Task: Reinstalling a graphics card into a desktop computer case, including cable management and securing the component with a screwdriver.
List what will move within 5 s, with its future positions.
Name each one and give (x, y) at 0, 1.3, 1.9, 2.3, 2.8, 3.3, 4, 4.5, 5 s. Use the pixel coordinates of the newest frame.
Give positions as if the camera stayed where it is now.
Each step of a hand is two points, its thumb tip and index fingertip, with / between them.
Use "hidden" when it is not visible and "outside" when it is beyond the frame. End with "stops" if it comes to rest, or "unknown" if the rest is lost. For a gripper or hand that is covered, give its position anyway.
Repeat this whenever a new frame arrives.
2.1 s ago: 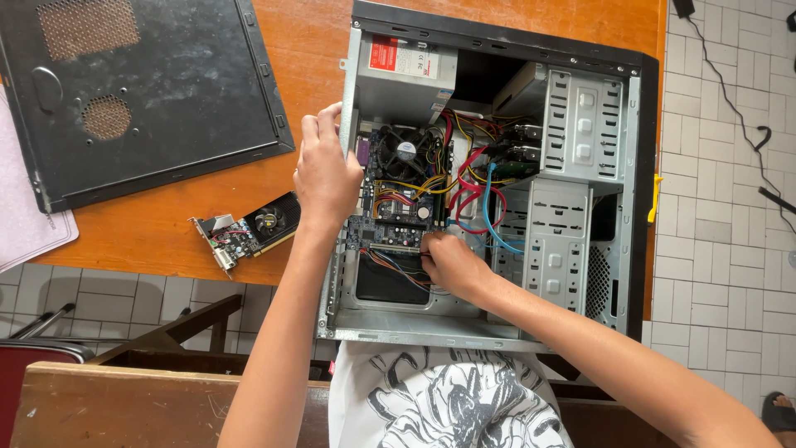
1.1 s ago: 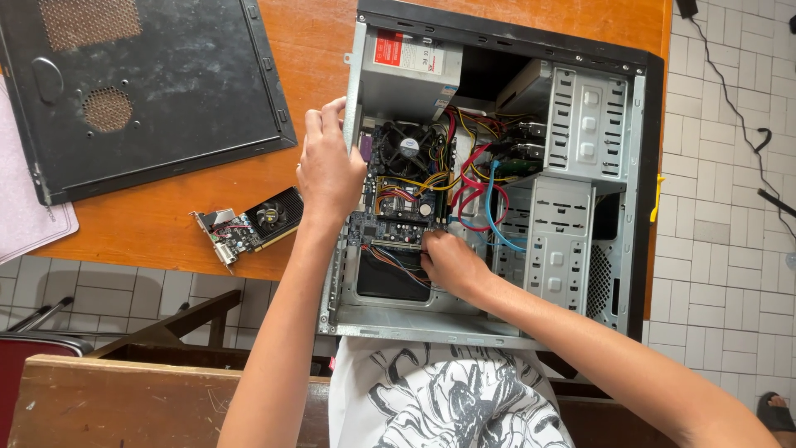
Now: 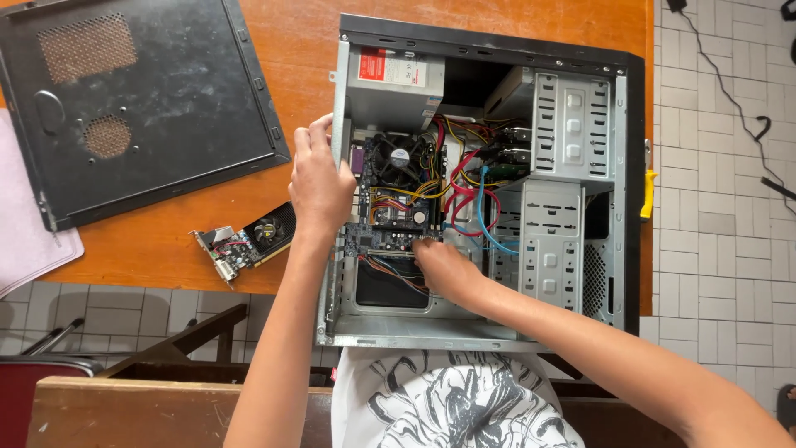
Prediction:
bundle of thin multicolored wires: (394, 270) (392, 274) hidden hidden hidden hidden (378, 260) (378, 260) hidden
right hand: (427, 263)/(422, 256) (379, 256)/(372, 246) (361, 262)/(365, 260) (362, 260)/(365, 259) (362, 257)/(359, 252) (368, 271)/(368, 255) (377, 261)/(373, 254) stops

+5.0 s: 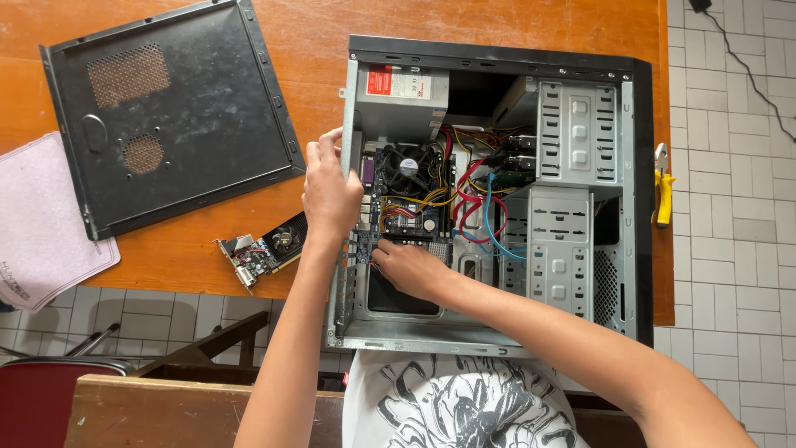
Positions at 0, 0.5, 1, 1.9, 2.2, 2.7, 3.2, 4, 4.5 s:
left hand: (344, 175)/(342, 133) (344, 176)/(342, 134) (345, 175)/(344, 133) (347, 175)/(344, 134) (348, 177)/(345, 135) (346, 177)/(342, 135) (366, 97)/(338, 66) (360, 63)/(344, 61) (362, 59)/(346, 59)
right hand: (383, 265)/(384, 263) (385, 267)/(379, 265) (386, 267)/(374, 261) (385, 270)/(379, 269) (391, 271)/(381, 266) (562, 164)/(560, 150) (643, 128)/(662, 120) (646, 126)/(650, 130) (647, 126)/(647, 134)

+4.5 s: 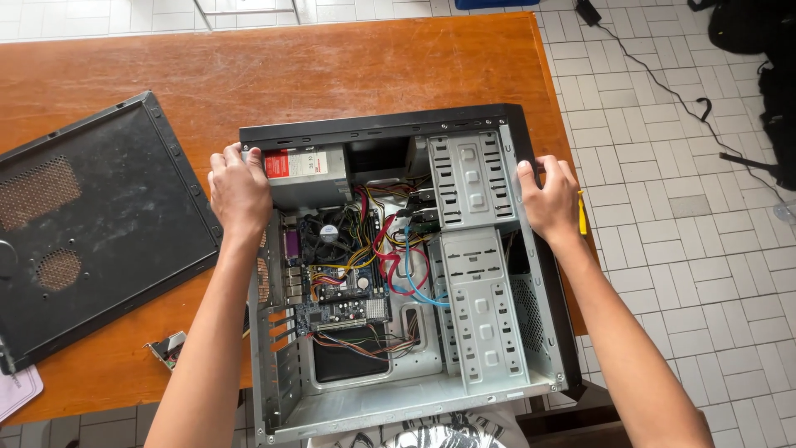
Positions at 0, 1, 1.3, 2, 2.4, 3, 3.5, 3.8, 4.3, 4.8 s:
red and black screwdriver: hidden hidden hidden (583, 210) (464, 235) (408, 180) (456, 169) (542, 224) (554, 240) (549, 242)
left hand: (252, 149)/(240, 149) (254, 147)/(242, 146) (252, 147)/(242, 147) (249, 148)/(242, 150) (250, 147)/(243, 151) (250, 150)/(242, 149) (253, 150)/(242, 150) (215, 148)/(213, 145) (247, 313)/(239, 299) (240, 280)/(238, 269)
right hand: (524, 164)/(531, 167) (553, 188)/(538, 190) (552, 250)/(562, 266) (582, 239)/(595, 209) (480, 228)/(502, 198) (411, 175)/(430, 143) (477, 179)/(509, 172) (555, 258)/(572, 256) (565, 272)/(580, 271) (558, 272)/(576, 273)

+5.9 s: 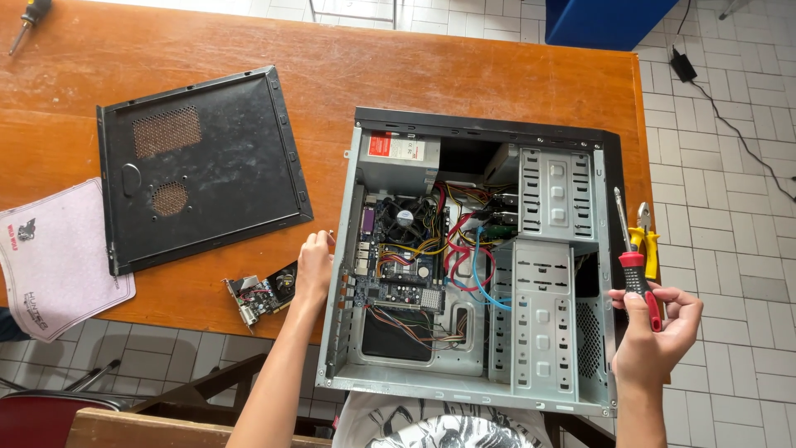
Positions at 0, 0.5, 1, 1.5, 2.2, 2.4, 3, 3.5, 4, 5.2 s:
left hand: (325, 258)/(332, 249) (312, 253)/(307, 238) (310, 257)/(305, 241) (300, 249)/(297, 245) (325, 261)/(328, 264) (319, 268)/(326, 268) (317, 265)/(310, 250) (300, 257)/(301, 252) (321, 262)/(330, 257) (317, 259)/(313, 244)

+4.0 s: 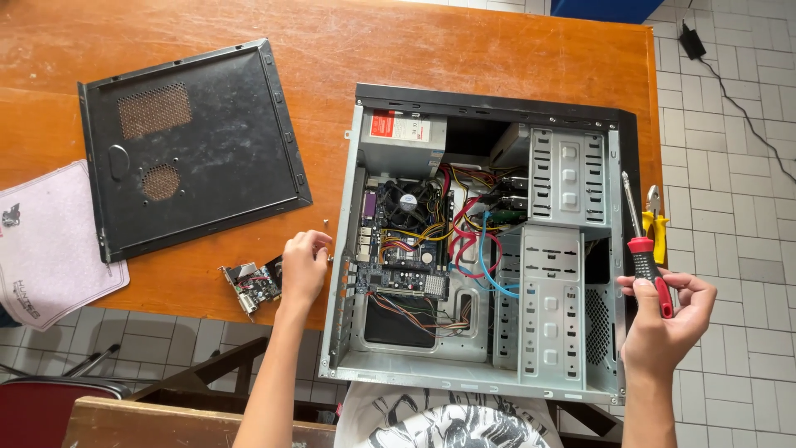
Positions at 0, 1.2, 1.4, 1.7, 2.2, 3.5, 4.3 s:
small silver screw: hidden (315, 242) (316, 246) (330, 236) hidden hidden hidden
left hand: (321, 249)/(330, 244) (318, 247)/(313, 231) (313, 250)/(310, 231) (327, 240)/(321, 230) (331, 259)/(338, 258) (322, 249)/(329, 244) (337, 251)/(345, 250)

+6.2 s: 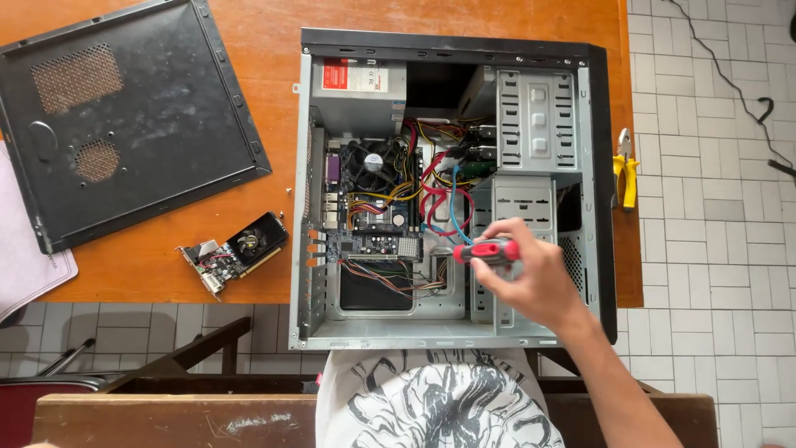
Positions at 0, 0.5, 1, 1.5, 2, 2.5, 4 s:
red and black screwdriver: (468, 253) (446, 256) (435, 254) stops
right hand: (476, 267)/(486, 244) (453, 270)/(459, 246) (433, 267)/(437, 241) (454, 269)/(434, 256) (467, 256)/(435, 247) (450, 263)/(434, 254) (440, 259)/(435, 230)

